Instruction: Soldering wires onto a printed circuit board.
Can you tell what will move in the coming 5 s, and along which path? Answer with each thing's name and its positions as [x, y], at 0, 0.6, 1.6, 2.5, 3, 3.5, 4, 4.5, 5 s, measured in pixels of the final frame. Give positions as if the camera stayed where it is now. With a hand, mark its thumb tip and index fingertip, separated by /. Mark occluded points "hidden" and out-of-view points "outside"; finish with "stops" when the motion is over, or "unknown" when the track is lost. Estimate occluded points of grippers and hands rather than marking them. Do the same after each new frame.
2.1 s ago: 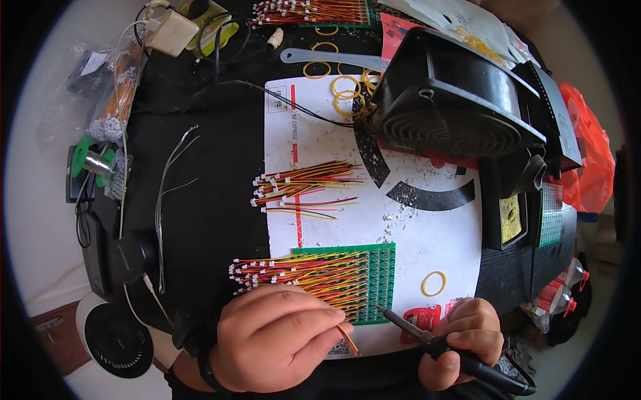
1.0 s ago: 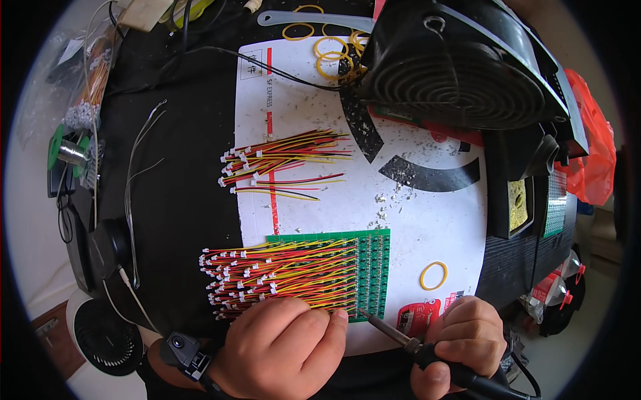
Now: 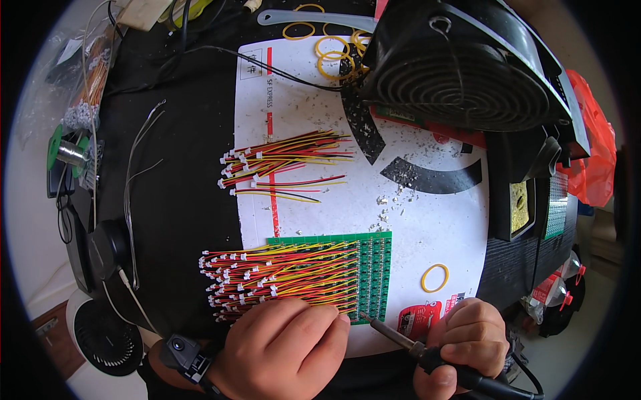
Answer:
soldering iron: [437, 362] [429, 358] [433, 360] [428, 359] [436, 361] [453, 365] [448, 356] [448, 356] [442, 359]
red-yellow-black wire with white connector: [275, 193] [275, 193] [275, 193] [275, 193] [275, 193] [275, 193] [279, 194] [264, 294] [328, 340]
left hand: [331, 327]/[343, 320] [330, 330]/[340, 321] [328, 331]/[340, 321] [327, 331]/[339, 320] [327, 330]/[341, 318] [344, 340]/[357, 325] [225, 204]/[227, 192] [241, 296]/[239, 276] [307, 325]/[332, 324]
right hand: [427, 371]/[450, 351] [419, 369]/[442, 349] [424, 371]/[445, 350] [419, 370]/[442, 350] [429, 373]/[451, 353] [453, 375]/[470, 350] [446, 364]/[459, 340] [443, 361]/[461, 340] [440, 370]/[457, 346]

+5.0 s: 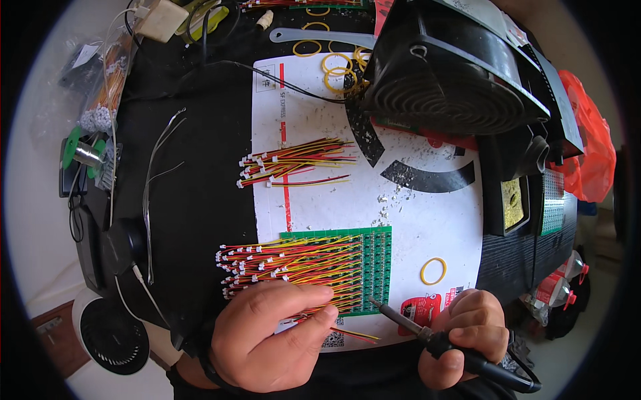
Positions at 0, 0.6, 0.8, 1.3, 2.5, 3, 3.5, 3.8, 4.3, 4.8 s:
soldering iron: [443, 346] [440, 344] [441, 343] [437, 347] [431, 348] [428, 346] [436, 350] [437, 351] [432, 347] [429, 348]
red-yellow-black wire with white connector: [335, 329] [336, 332] [345, 338] [336, 313] [336, 313] [336, 313] [336, 310] [335, 311] [338, 319] [337, 318]
left hand: [316, 314]/[339, 310] [338, 333]/[355, 324] [341, 343]/[349, 336] [335, 325]/[347, 316] [331, 326]/[347, 316] [332, 326]/[348, 313] [333, 325]/[348, 313] [341, 332]/[350, 321] [340, 336]/[343, 324] [342, 332]/[344, 318]
right hand: [441, 356]/[456, 334] [442, 356]/[457, 333] [437, 356]/[456, 332] [431, 355]/[449, 337] [422, 355]/[443, 337] [418, 355]/[439, 336] [428, 358]/[447, 342] [430, 359]/[449, 342] [422, 356]/[444, 338] [420, 357]/[441, 339]

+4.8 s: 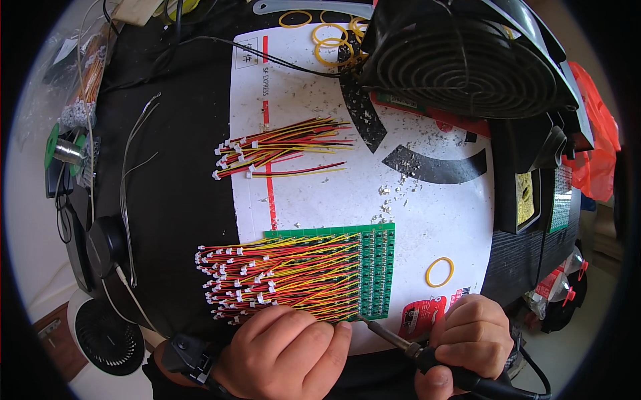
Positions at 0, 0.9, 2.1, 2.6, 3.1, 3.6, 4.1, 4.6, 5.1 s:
soldering iron: [433, 362] [432, 363] [436, 363] [464, 359] [492, 339] [575, 228] [559, 221] [565, 232] [567, 259]
green circuit board with wires: [332, 273] [332, 273] [332, 273] [332, 273] [329, 283] [331, 296] stops
red-yellow-black wire with white connector: [297, 172] [297, 172] [297, 172] [297, 172] [297, 172] [297, 172] [296, 196] [286, 199] [360, 267]
left hand: [336, 341]/[338, 326] [333, 333]/[341, 325] [331, 330]/[343, 320] [303, 342]/[330, 336] [325, 327]/[307, 276] [247, 265]/[225, 218] [251, 208]/[256, 197] [238, 222]/[234, 218] [320, 267]/[342, 252]
right hand: [423, 373]/[447, 352] [422, 373]/[447, 352] [427, 371]/[449, 353] [470, 383]/[495, 340] [465, 385]/[505, 328] [560, 239]/[581, 212] [551, 254]/[570, 219] [557, 262]/[575, 226] [566, 300]/[581, 254]

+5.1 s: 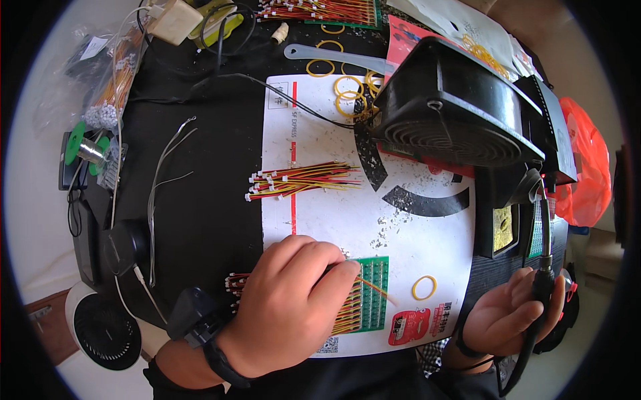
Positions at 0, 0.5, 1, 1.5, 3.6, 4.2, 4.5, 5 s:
soldering iron: [542, 280] [494, 323] [455, 325] [461, 332] [434, 325] [439, 330] [439, 326] [434, 324]
red-yellow-black wire with white connector: [361, 280] [317, 299] [319, 307] [341, 288] stops
left hand: [328, 278]/[347, 267] [300, 292]/[318, 283] [307, 299]/[316, 285] [329, 294]/[348, 278] [337, 305]/[354, 285] [337, 305]/[354, 285] [339, 304]/[356, 285] [340, 305]/[353, 291]
right hand: [539, 314]/[556, 275] [513, 350]/[508, 307] [415, 360]/[462, 306] [470, 349]/[481, 319] [415, 338]/[445, 313] [426, 342]/[451, 319] [425, 340]/[453, 314] [420, 337]/[449, 314]

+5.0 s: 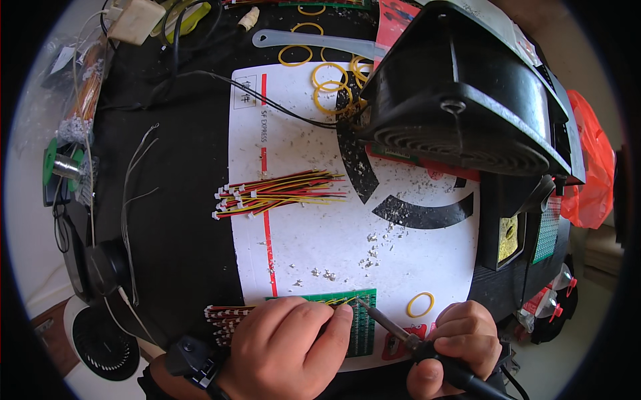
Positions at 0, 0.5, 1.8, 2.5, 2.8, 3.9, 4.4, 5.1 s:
soldering iron: [428, 353] [425, 354] [422, 352] [533, 277] [551, 261] [477, 366] [446, 361] [446, 360]
red-yellow-black wire with white connector: hidden hidden hidden hidden hidden [338, 355] [326, 348] [344, 324]
left hand: [326, 324]/[339, 311] [328, 323]/[339, 311] [321, 321]/[333, 307] [320, 322]/[339, 313] [223, 235]/[219, 212] [303, 336]/[319, 333] [311, 344]/[324, 346] [336, 340]/[355, 326]
right hand: [412, 366]/[445, 343] [411, 366]/[440, 342] [413, 363]/[441, 342] [521, 273]/[551, 248] [535, 274]/[561, 240] [481, 395]/[496, 341] [438, 372]/[456, 343] [449, 375]/[462, 341]

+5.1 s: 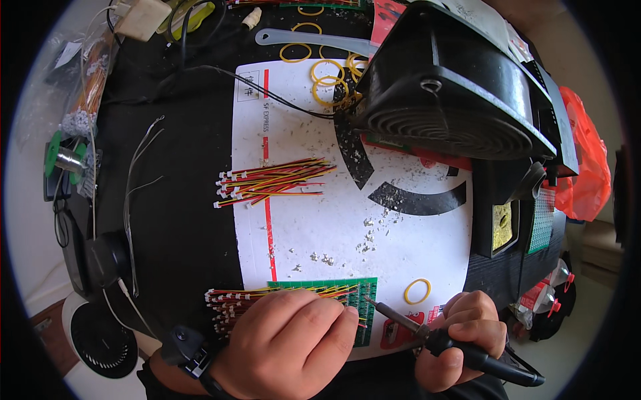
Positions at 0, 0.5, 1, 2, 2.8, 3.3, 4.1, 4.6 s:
soldering iron: [443, 343] [428, 340] [427, 339] [435, 342] [427, 340] stops
red-yellow-black wire with white connector: [343, 309] [333, 293] stops
left hand: [335, 325]/[353, 310] [323, 316]/[340, 298] [328, 314]/[343, 298] [341, 316]/[343, 308] [326, 313]/[341, 304] [337, 313]/[340, 307] [327, 311]/[340, 300] [329, 311]/[342, 301]
right hand: [447, 358]/[458, 325] [420, 354]/[444, 326] [416, 353]/[440, 325] [432, 360]/[454, 330] [418, 355]/[443, 326] [411, 357]/[437, 329] [416, 356]/[436, 329] [417, 357]/[438, 330]

